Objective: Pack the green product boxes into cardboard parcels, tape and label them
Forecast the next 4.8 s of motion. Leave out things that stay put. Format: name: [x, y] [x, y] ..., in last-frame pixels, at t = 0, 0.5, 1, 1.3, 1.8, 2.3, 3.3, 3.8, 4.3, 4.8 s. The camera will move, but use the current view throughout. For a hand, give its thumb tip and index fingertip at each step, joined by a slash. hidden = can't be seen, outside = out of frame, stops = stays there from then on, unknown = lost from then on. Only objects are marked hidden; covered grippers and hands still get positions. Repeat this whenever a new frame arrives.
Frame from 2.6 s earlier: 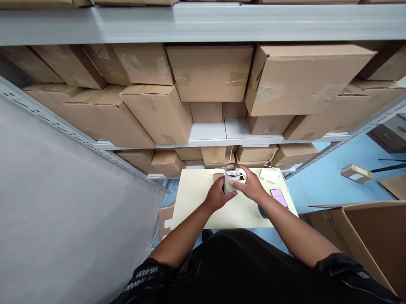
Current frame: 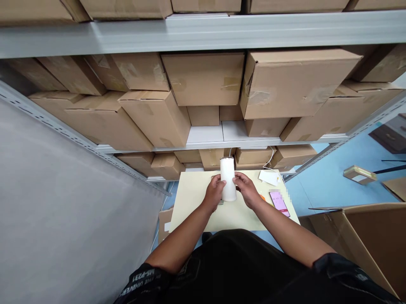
white cylindrical tumbler: [228, 179] [227, 180] [229, 179] [229, 179] [228, 180] [228, 179] [226, 180] [226, 179] [224, 179] [220, 182]
left hand: [225, 180]/[226, 177] [229, 181]/[224, 175] [228, 181]/[227, 176] [227, 182]/[223, 176] [225, 181]/[224, 178] [224, 182]/[223, 178] [223, 180]/[225, 177] [223, 182]/[222, 178] [225, 182]/[222, 174] [215, 184]/[217, 178]
right hand: [233, 178]/[232, 175] [234, 178]/[233, 175] [234, 178]/[233, 177] [236, 178]/[235, 176] [232, 181]/[232, 179] [235, 177]/[233, 179] [231, 178]/[231, 178] [233, 176]/[233, 173] [228, 179]/[229, 177] [220, 182]/[222, 175]

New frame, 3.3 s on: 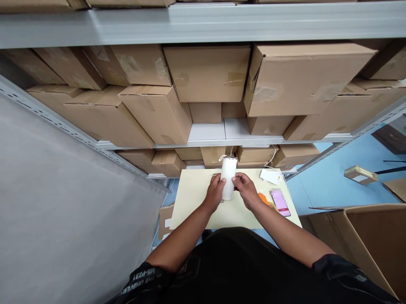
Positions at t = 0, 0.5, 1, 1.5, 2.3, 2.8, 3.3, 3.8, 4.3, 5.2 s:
white cylindrical tumbler: [228, 178] [228, 178] [226, 178] [221, 180] [219, 188] [219, 190] stops
left hand: [224, 178]/[226, 176] [225, 180]/[223, 176] [227, 180]/[224, 173] [217, 183]/[218, 176] [211, 193]/[212, 188] stops
right hand: [233, 177]/[233, 177] [235, 174]/[235, 171] [230, 177]/[231, 175] [221, 180]/[223, 173] [220, 196]/[221, 188] [221, 196]/[223, 186] [224, 196]/[228, 183] [228, 191]/[231, 186] [227, 196]/[228, 196] [226, 194]/[226, 196]

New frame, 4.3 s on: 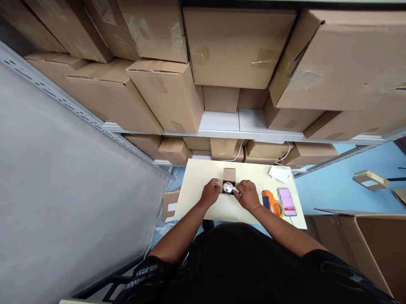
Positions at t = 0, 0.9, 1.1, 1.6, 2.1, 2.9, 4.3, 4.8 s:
left hand: [219, 187]/[220, 182] [218, 187]/[220, 180] [219, 187]/[221, 181] [219, 187]/[222, 181] [224, 188]/[226, 183] [224, 186]/[224, 168] [224, 189]/[228, 185] [224, 191]/[227, 189]
right hand: [235, 191]/[235, 190] [233, 189]/[233, 191] [236, 189]/[237, 192] [238, 187]/[241, 187] [235, 189]/[232, 185] [235, 186]/[234, 182] [235, 192]/[232, 182] [234, 191]/[231, 186]

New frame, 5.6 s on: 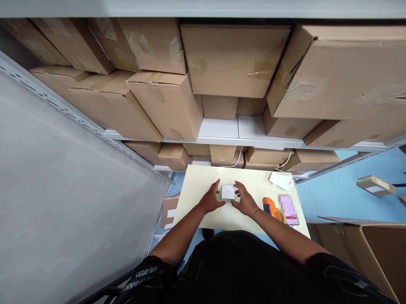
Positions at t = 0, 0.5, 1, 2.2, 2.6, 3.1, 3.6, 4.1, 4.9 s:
green product box with white lid: [228, 193] [229, 195] [226, 193] [194, 171] stops
left hand: [225, 204]/[220, 182] [224, 204]/[222, 195] [223, 200]/[222, 193] [190, 178]/[190, 171] [189, 181]/[188, 175] [200, 200]/[200, 199] [223, 206]/[223, 204] [230, 207]/[230, 207] [230, 210]/[229, 209]
right hand: [233, 201]/[233, 186] [233, 204]/[233, 194] [233, 203]/[231, 191] [201, 183]/[199, 172] [205, 186]/[205, 176] [219, 197]/[219, 191] [263, 214]/[265, 210] [268, 219]/[270, 216] [269, 219]/[271, 218]

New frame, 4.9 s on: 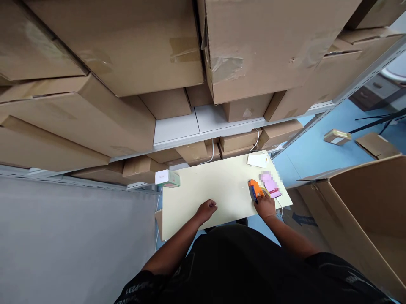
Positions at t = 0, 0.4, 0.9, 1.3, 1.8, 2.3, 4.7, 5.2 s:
left hand: [216, 207]/[216, 206] [216, 209]/[215, 207] [209, 212]/[209, 210] [205, 234]/[204, 232] outside outside unknown
right hand: [255, 201]/[257, 199] [255, 199]/[257, 198] [237, 194]/[238, 199] [230, 201]/[232, 204] [203, 251]/[207, 250] outside unknown

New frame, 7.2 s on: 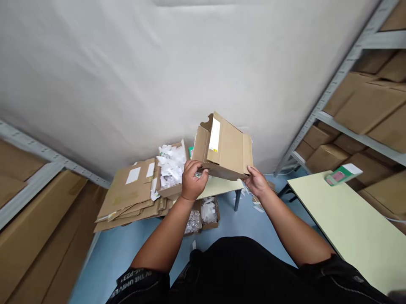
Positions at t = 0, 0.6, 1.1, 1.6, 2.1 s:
brown folding cardboard carton: [223, 149] [316, 168] [345, 193] [383, 207] [385, 206]
left hand: [205, 169]/[205, 168] [297, 173]/[300, 175] [318, 178]/[320, 181] [348, 188]/[355, 194] [353, 185]/[370, 181]
right hand: [247, 166]/[245, 164] [319, 196]/[319, 198] [355, 213]/[366, 217] outside outside

